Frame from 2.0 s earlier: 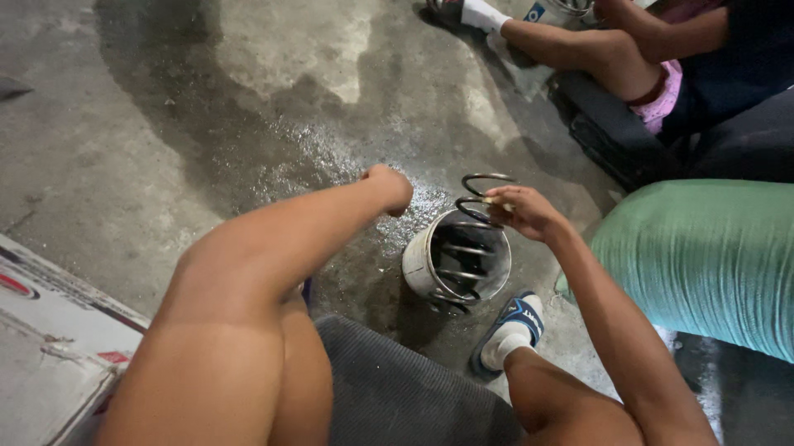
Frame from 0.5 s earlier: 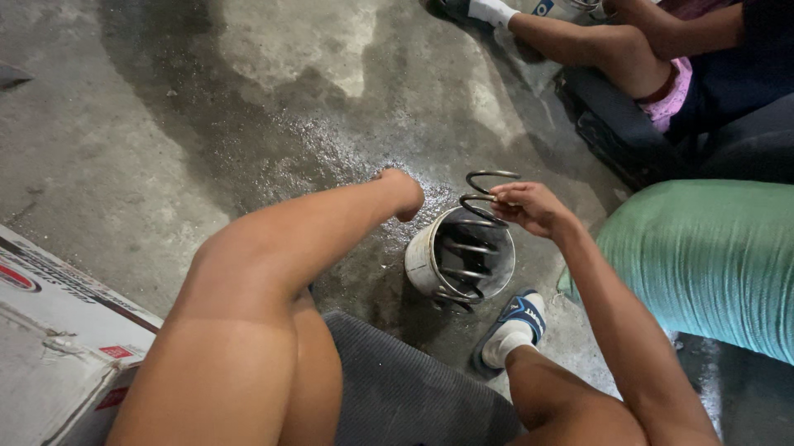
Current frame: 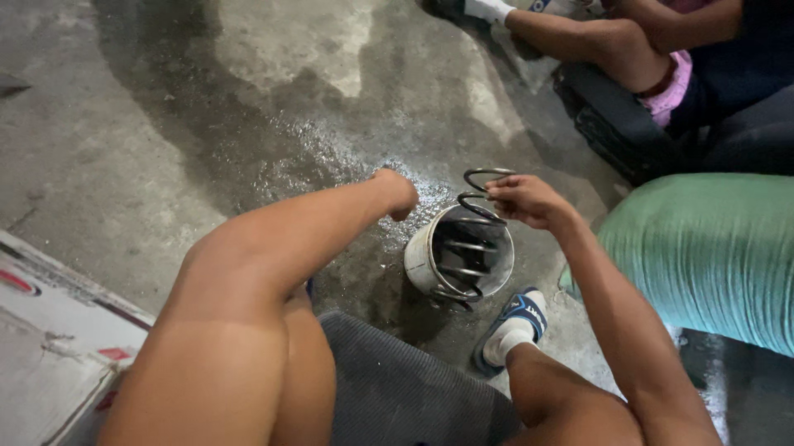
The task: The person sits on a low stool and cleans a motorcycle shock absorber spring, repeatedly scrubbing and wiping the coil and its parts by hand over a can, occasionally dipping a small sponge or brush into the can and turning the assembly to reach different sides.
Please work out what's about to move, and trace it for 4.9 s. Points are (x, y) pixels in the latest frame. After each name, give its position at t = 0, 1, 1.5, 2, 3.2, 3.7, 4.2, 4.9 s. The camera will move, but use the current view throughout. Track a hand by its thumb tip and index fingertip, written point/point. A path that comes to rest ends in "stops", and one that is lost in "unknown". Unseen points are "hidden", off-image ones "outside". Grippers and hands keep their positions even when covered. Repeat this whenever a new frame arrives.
small yellow sponge: (493, 195) (477, 193) (487, 197) (477, 190) hidden hidden hidden (503, 183)
left hand: (389, 216)/(392, 211) (383, 213)/(388, 211) (392, 213)/(397, 212) (386, 219)/(389, 216) (389, 230)/(392, 223) (403, 265)/(405, 262) (378, 273)/(387, 264) (372, 247)/(380, 246)
right hand: (488, 191)/(484, 189) (480, 192)/(478, 198) (482, 194)/(474, 198) (465, 192)/(482, 196) (488, 248)/(493, 249) (457, 274)/(457, 273) (463, 268)/(459, 264) (497, 194)/(490, 180)

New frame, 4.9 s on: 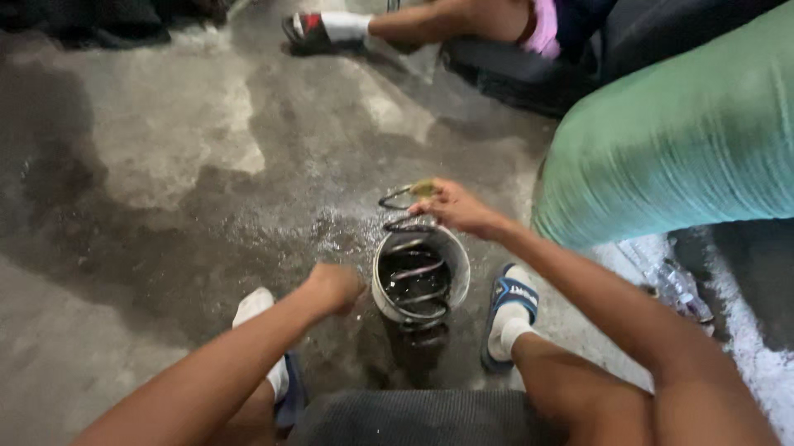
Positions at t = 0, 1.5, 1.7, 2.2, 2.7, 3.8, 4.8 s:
small yellow sponge: (423, 190) (421, 204) (421, 204) (407, 207) hidden hidden (434, 197)
left hand: (337, 305)/(345, 299) (350, 308)/(359, 295) (348, 307)/(355, 298) (364, 313)/(368, 303) (383, 319)/(386, 301) (384, 309)/(388, 301) (376, 312)/(374, 302)
right hand: (422, 203)/(412, 192) (418, 200)/(411, 204) (414, 202)/(416, 212) (398, 210)/(411, 213) (390, 216)/(395, 212) (411, 212)/(414, 201) (433, 203)/(427, 198)

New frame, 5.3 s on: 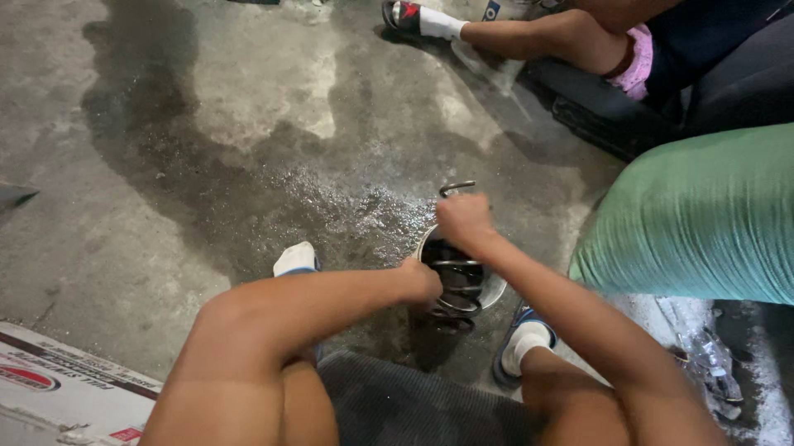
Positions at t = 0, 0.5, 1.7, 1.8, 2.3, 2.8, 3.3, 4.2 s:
left hand: (418, 306)/(421, 295) (389, 305)/(393, 293) (474, 306)/(506, 281) (464, 306)/(497, 291) (444, 307)/(450, 288) (446, 315)/(468, 287) (448, 309)/(457, 289) (461, 285)/(466, 267)
right hand: (446, 218)/(448, 220) (466, 212)/(464, 207) (472, 272)/(471, 267) (470, 280)/(471, 276) (465, 282)/(464, 278) (449, 304)/(438, 285) (504, 282)/(503, 282) (465, 283)/(453, 251)

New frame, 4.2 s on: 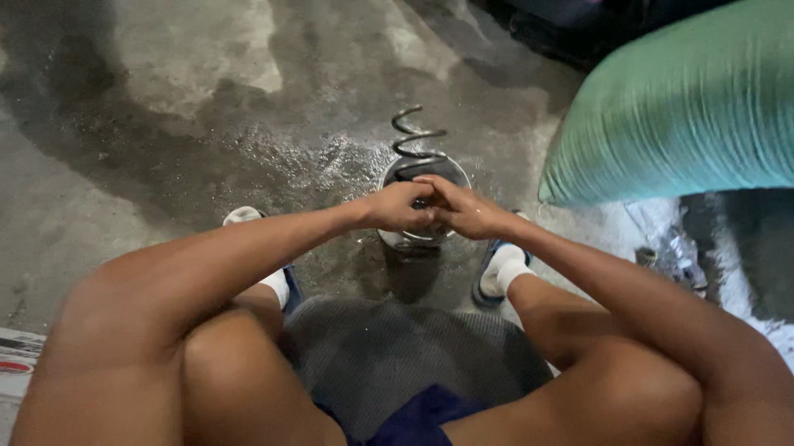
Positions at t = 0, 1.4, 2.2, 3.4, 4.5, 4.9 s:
metal coil spring: (418, 176) (420, 187) (420, 187) (420, 187) (416, 190) (413, 193)
small yellow sponge: hidden hidden (443, 262) (441, 270) (424, 269) (428, 257)
left hand: (430, 218)/(435, 200) (377, 263)/(376, 261) (366, 262)/(364, 257) (358, 250)/(364, 247) (411, 293)/(411, 270) (426, 274)/(415, 266)
right hand: (433, 215)/(417, 184) (434, 273)/(424, 270) (449, 268)/(448, 257) (443, 280)/(427, 262) (432, 287)/(431, 267) (438, 278)/(441, 264)

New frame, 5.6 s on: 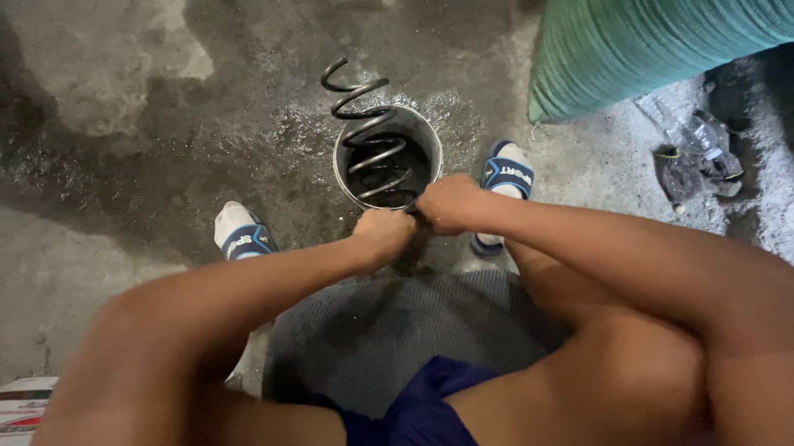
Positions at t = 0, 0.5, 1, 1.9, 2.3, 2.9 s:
metal coil spring: (372, 145) (382, 145) (390, 138) stops
left hand: (408, 238)/(400, 236) (388, 242)/(380, 239) (406, 238)/(400, 231) (399, 183)/(402, 177) (385, 187)/(384, 188) (388, 181)/(389, 177)
right hand: (438, 222)/(441, 215) (434, 215)/(443, 202) (435, 210)/(446, 195) (416, 166)/(411, 166) (412, 178)/(410, 170) (405, 174)/(401, 163)

